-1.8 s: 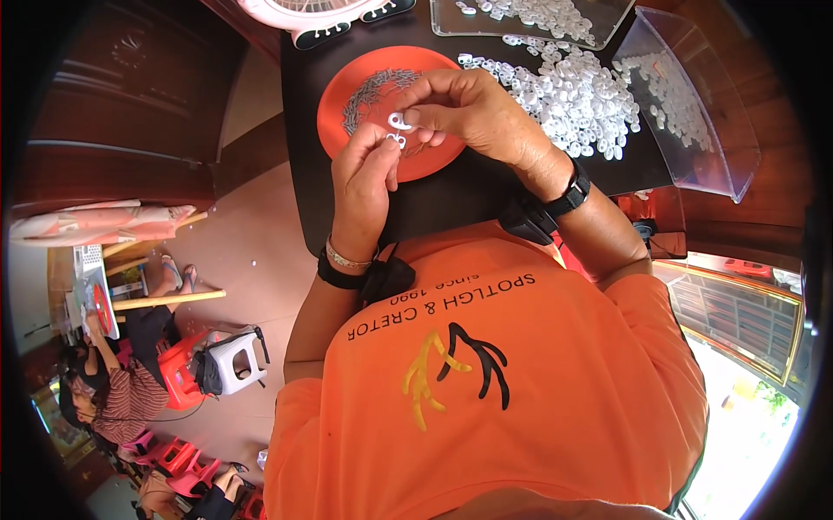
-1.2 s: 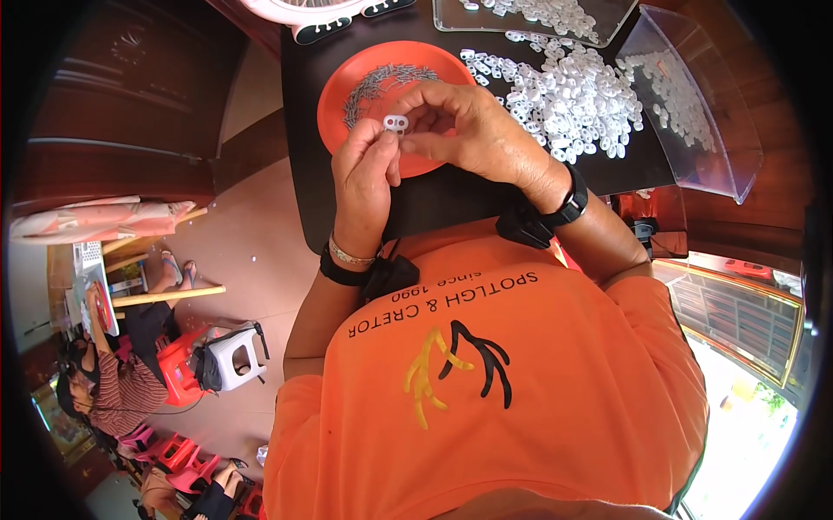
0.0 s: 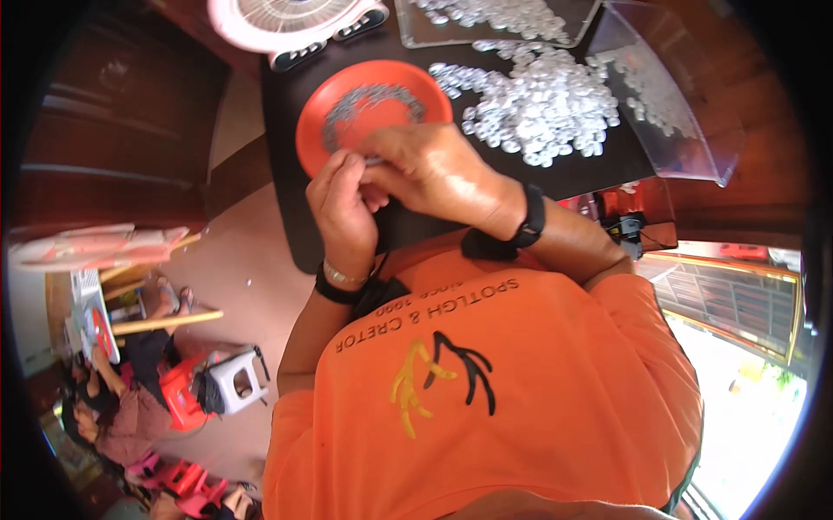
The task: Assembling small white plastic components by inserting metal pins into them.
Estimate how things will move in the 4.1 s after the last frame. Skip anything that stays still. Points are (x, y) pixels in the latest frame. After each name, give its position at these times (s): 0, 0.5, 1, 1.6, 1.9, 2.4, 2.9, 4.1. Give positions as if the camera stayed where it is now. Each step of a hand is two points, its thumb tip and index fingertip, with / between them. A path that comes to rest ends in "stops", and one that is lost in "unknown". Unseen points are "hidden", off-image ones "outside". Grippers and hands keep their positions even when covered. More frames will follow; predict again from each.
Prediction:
small white plastic insert: hidden hidden hidden hidden hidden (378, 144) (306, 161) (353, 162)
left hand: (351, 156)/(374, 169) (339, 154)/(361, 156) (344, 159)/(365, 160) (350, 163)/(370, 165) (352, 162)/(371, 167) (366, 148)/(383, 157) (299, 159)/(316, 167) (345, 161)/(357, 173)
right hand: (371, 174)/(369, 155) (584, 11)/outside (497, 94)/(491, 84) (493, 92)/(490, 90) (472, 110)/(469, 103) (389, 137)/(397, 135) (389, 145)/(385, 143) (382, 127)/(378, 130)

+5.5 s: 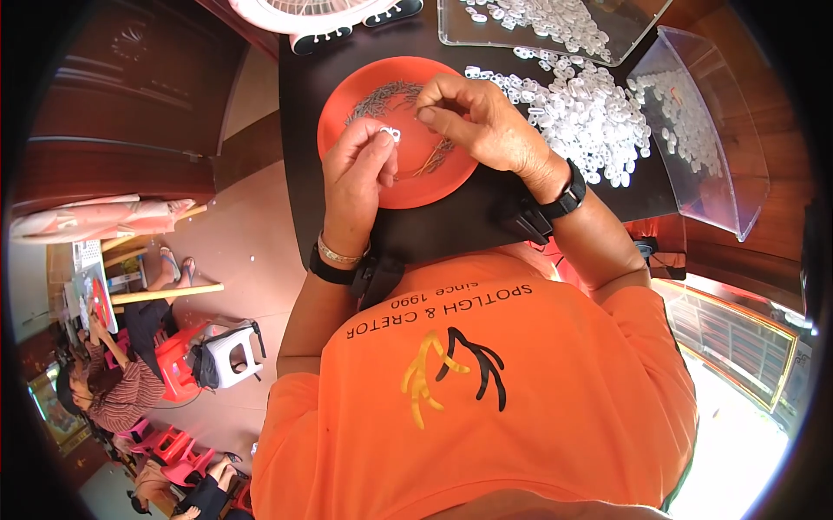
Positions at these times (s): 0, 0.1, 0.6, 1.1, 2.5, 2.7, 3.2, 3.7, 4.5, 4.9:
small white plastic insert: (391, 134) (395, 135) (401, 144) (411, 147) (387, 140) (388, 140) (388, 139) (388, 139) (411, 158) (405, 162)
thin metal pin: (415, 113) (416, 121) (412, 134) (414, 139) (391, 132) (393, 132) (393, 131) (394, 130) (418, 150) (411, 154)
white oval plastic shell: hidden hidden hidden hidden hidden hidden hidden (553, 117) (464, 118) (416, 146)
left hand: (386, 133)/(396, 143) (394, 135)/(399, 147) (402, 145)/(402, 158) (410, 151)/(402, 164) (387, 143)/(389, 158) (387, 142)/(389, 157) unknown
right hand: (423, 116)/(421, 117) (423, 123)/(428, 124) (422, 131)/(430, 131) (422, 138)/(431, 136) (494, 61)/(492, 51) (505, 39)/(507, 28) (551, 77)/(553, 65) (556, 123)/(554, 110) (474, 116)/(462, 110) (430, 145)/(413, 136)

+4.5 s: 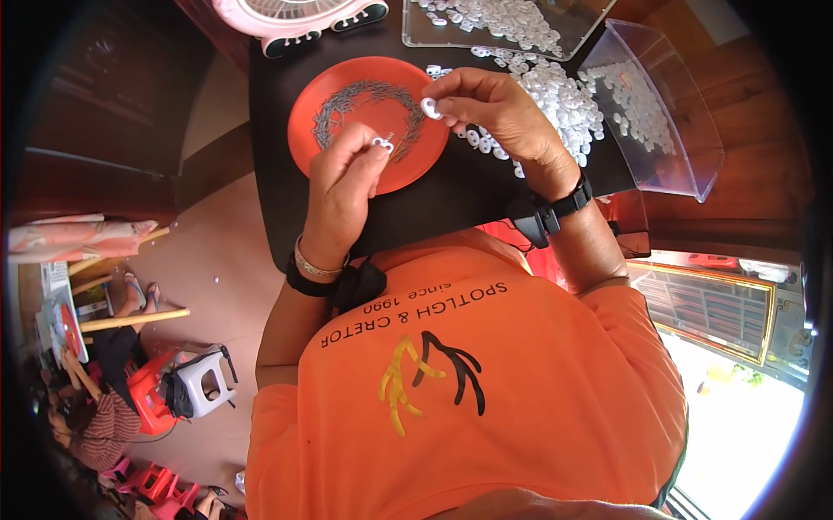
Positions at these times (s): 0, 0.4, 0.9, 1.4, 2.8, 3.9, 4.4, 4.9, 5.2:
small white plastic insert: (383, 144) (376, 149) (368, 152) (358, 152) (368, 155) hidden hidden hidden hidden
thin metal pin: (389, 136) (382, 141) (374, 142) (363, 143) hidden hidden hidden hidden hidden
white oval plastic shell: (431, 108) (388, 132) (389, 125) (367, 156) (375, 143) (372, 156) hidden hidden hidden
left hand: (382, 147)/(381, 163) (374, 152)/(375, 169) (364, 153)/(369, 169) (348, 151)/(358, 167) (364, 155)/(365, 176) (353, 145)/(377, 156) (352, 147)/(377, 168) (343, 148)/(368, 155) unknown
right hand: (440, 105)/(428, 101) (402, 129)/(385, 123) (398, 126)/(382, 119) (382, 152)/(376, 152) (385, 140)/(377, 136) (370, 171)/(363, 141) (374, 169)/(373, 157) (662, 46)/(672, 28) (515, 92)/(510, 82)

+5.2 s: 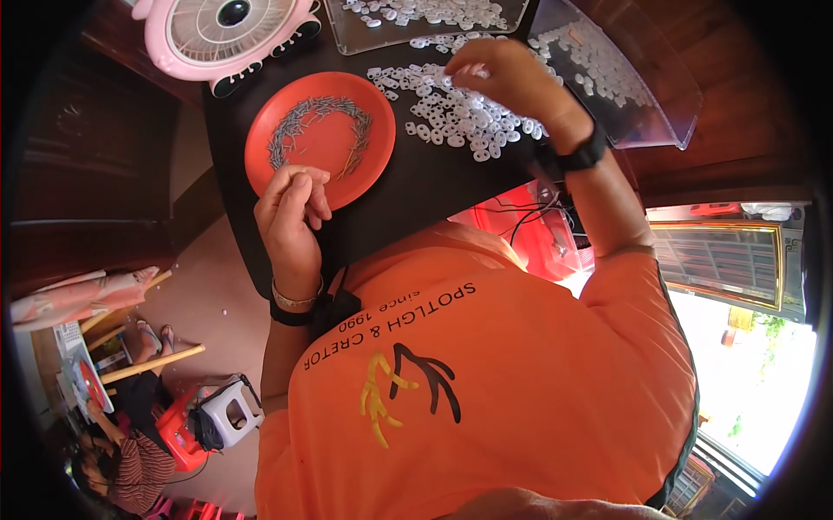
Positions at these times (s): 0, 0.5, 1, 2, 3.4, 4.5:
small white plastic insert: hidden hidden (321, 164) (322, 181) (259, 202) (322, 175)
right hand: (459, 76)/(453, 68) (422, 97)/(421, 92) (341, 169)/(336, 164) (338, 178)/(333, 174) (308, 156)/(306, 149) (315, 154)/(328, 168)

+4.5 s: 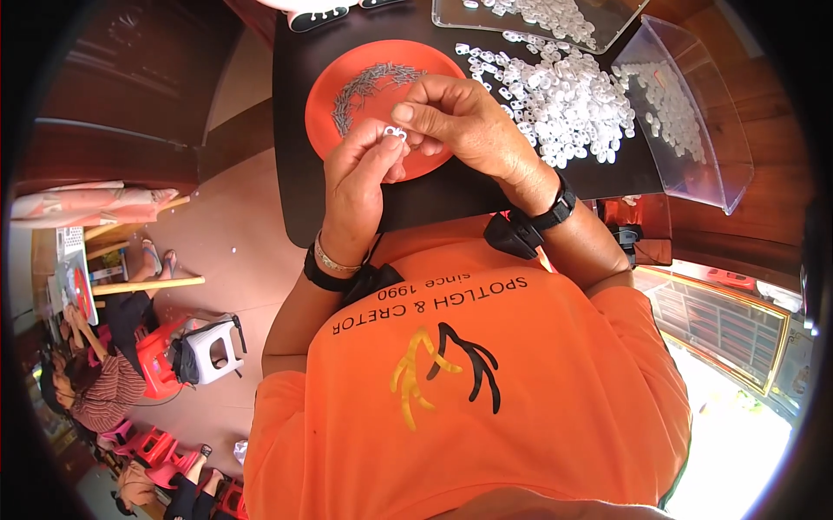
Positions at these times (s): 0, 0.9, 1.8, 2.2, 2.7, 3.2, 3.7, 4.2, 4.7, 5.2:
small white plastic insert: (394, 133) (394, 144) (387, 137) (414, 136) (380, 135) (376, 133) (376, 133) (384, 135) hidden hidden
thin metal pin: (397, 123) hidden (394, 129) (424, 127) (385, 128) (382, 123) (381, 123) (389, 127) hidden hidden
white oval plastic shell: hidden hidden (497, 98) (439, 112) (396, 131) (397, 124) (401, 120) (394, 120) (390, 121) (390, 129)
left hand: (394, 137)/(403, 147) (397, 146)/(397, 165) (385, 142)/(392, 157) (407, 135)/(416, 154) (371, 139)/(387, 153) (369, 135)/(385, 149) (369, 134)/(381, 153) (380, 137)/(383, 158) (381, 131)/(393, 149) (380, 126)/(402, 135)
right hand: (396, 109)/(403, 127) (396, 132)/(408, 141) (505, 97)/(506, 92) (452, 117)/(448, 112) (405, 141)/(393, 128) (409, 128)/(395, 115) (405, 124)/(402, 121) (410, 118)/(393, 108) (401, 133)/(387, 119) (401, 152)/(389, 123)

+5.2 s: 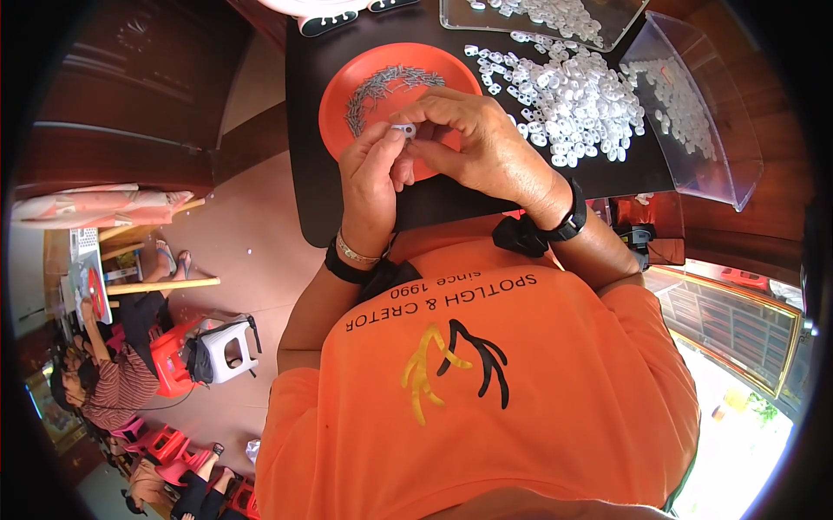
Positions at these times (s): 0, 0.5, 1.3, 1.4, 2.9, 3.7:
white oval plastic shell: (404, 130) (405, 138) (419, 128) (421, 130) (626, 75) (584, 85)
left hand: (393, 127)/(415, 136) (382, 127)/(409, 133) (395, 125)/(415, 147) (399, 124)/(418, 147) (637, 475)/(674, 464) (586, 56)/(569, 66)
right hand: (414, 152)/(402, 123) (408, 154)/(398, 128) (416, 152)/(413, 117) (418, 151)/(416, 119) (603, 96)/(629, 67) (565, 103)/(583, 67)

